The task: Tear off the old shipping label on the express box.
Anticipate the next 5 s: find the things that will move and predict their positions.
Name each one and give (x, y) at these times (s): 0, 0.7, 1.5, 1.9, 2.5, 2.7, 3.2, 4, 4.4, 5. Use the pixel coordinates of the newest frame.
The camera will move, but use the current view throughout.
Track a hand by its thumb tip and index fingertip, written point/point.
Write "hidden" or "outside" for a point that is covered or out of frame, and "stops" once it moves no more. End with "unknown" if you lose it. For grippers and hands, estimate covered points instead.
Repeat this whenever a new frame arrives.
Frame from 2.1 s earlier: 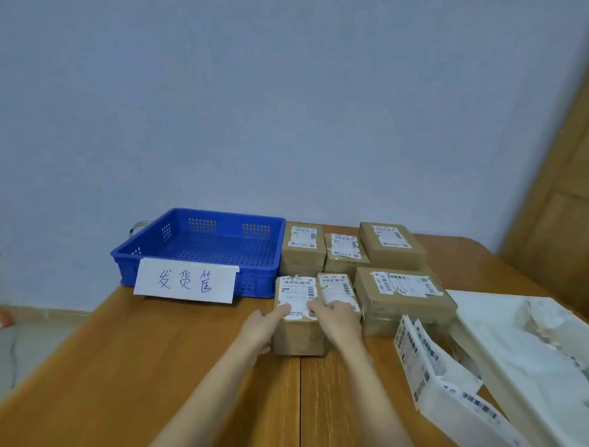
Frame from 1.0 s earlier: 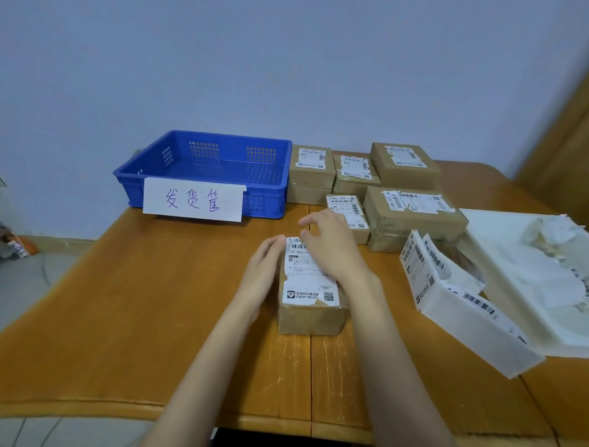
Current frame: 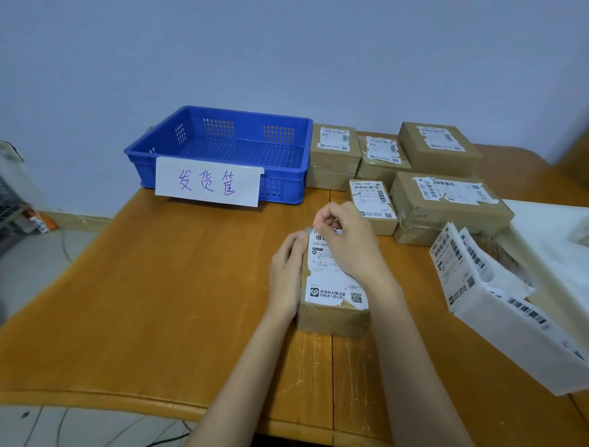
right hand: (317, 222)/(314, 226) (322, 222)/(318, 228) (320, 227)/(321, 229) (322, 229)/(313, 222) (330, 228)/(320, 221) (331, 230)/(326, 237) (356, 225)/(345, 201) (350, 229)/(340, 237) (362, 233)/(358, 214) (356, 236)/(346, 224)

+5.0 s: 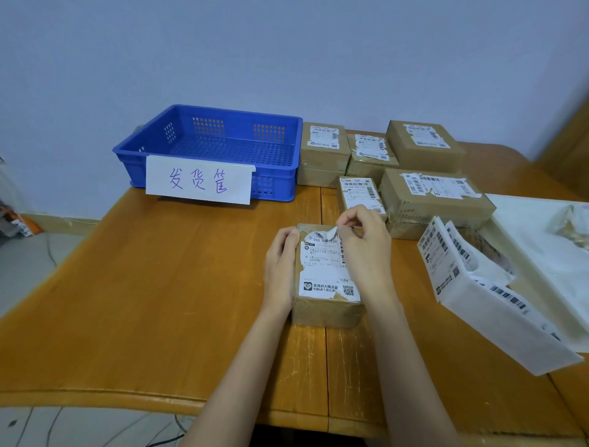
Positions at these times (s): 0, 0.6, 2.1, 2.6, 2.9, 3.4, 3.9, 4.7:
right hand: (347, 230)/(337, 219) (338, 229)/(338, 234) (322, 232)/(319, 231) (326, 234)/(315, 211) (305, 238)/(301, 236) (305, 238)/(302, 241) (312, 242)/(302, 239) (307, 237)/(303, 240)

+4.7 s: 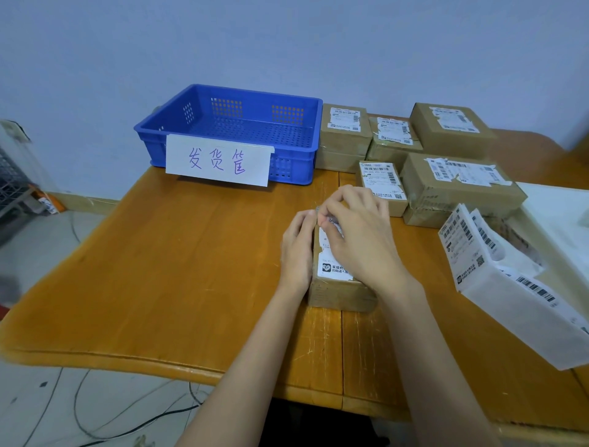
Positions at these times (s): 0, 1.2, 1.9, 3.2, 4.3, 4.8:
right hand: (327, 220)/(322, 222) (323, 232)/(320, 238) (325, 231)/(320, 241) (344, 212)/(355, 194) (339, 219)/(334, 218) (350, 221)/(355, 173)

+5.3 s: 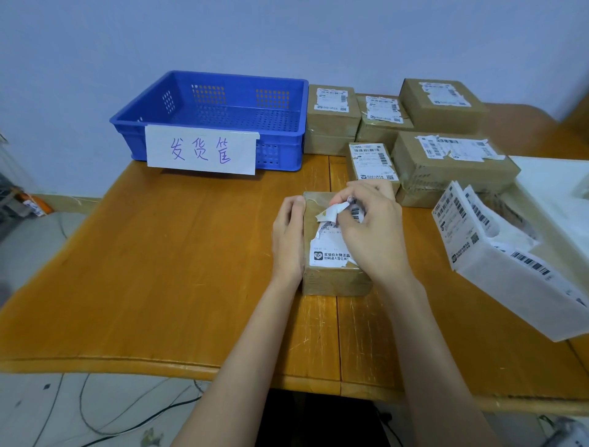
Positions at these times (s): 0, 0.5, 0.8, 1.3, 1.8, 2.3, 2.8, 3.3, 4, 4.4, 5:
right hand: (345, 211)/(330, 204) (343, 204)/(348, 171) (340, 207)/(346, 210) (347, 209)/(360, 197) (337, 204)/(343, 213) (345, 215)/(361, 207) (344, 210)/(344, 216) (336, 207)/(338, 204) (343, 203)/(342, 202) (326, 217)/(343, 194) (328, 214)/(335, 212)

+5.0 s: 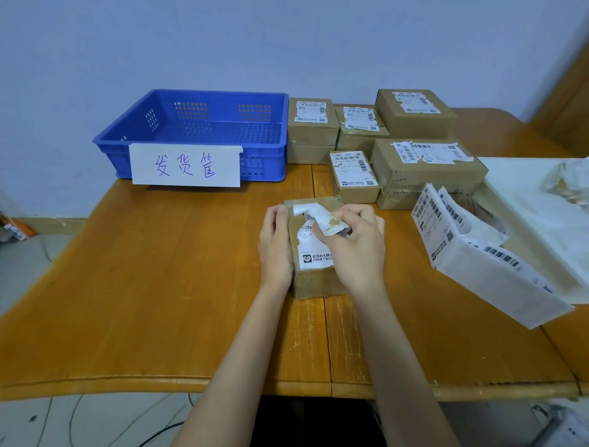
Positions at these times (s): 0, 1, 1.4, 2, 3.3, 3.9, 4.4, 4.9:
small taped cardboard box: (322, 250) (301, 238) stops
old white shipping label: (318, 234) (299, 217) (300, 213) stops
left hand: (284, 208)/(297, 213) (253, 208)/(265, 208) (255, 208)/(265, 209) stops
right hand: (310, 220)/(317, 218) (286, 237)/(297, 237) (296, 222)/(300, 236) (309, 232)/(309, 242) (317, 228)/(313, 231) (322, 232)/(317, 233) (316, 233)/(317, 228) (317, 232)/(319, 212)

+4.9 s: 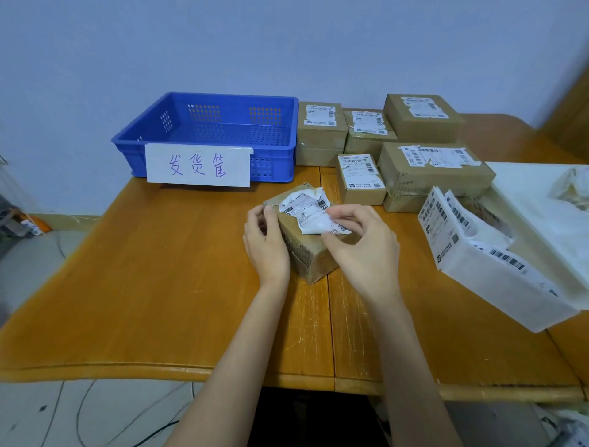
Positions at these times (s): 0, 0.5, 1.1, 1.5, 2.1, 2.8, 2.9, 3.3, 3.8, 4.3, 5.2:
small taped cardboard box: (309, 233) (312, 243) (314, 241) stops
left hand: (267, 206)/(273, 206) (291, 198)/(294, 191) (293, 202)/(293, 189) (295, 200)/(295, 194) (295, 203)/(308, 205) (296, 203)/(291, 214) (296, 204)/(296, 217) (298, 205)/(302, 219) (294, 213)/(305, 220) (302, 207)/(308, 218) (303, 207)/(311, 219)
right hand: (324, 230)/(326, 211) (319, 247)/(328, 244) (329, 236)/(326, 242) (342, 249)/(339, 245) (346, 246)/(338, 235) (340, 231)/(339, 226) (341, 233)/(338, 229) (336, 230)/(335, 228) (349, 242)/(335, 234) (336, 224)/(329, 212) (323, 227)/(322, 229)

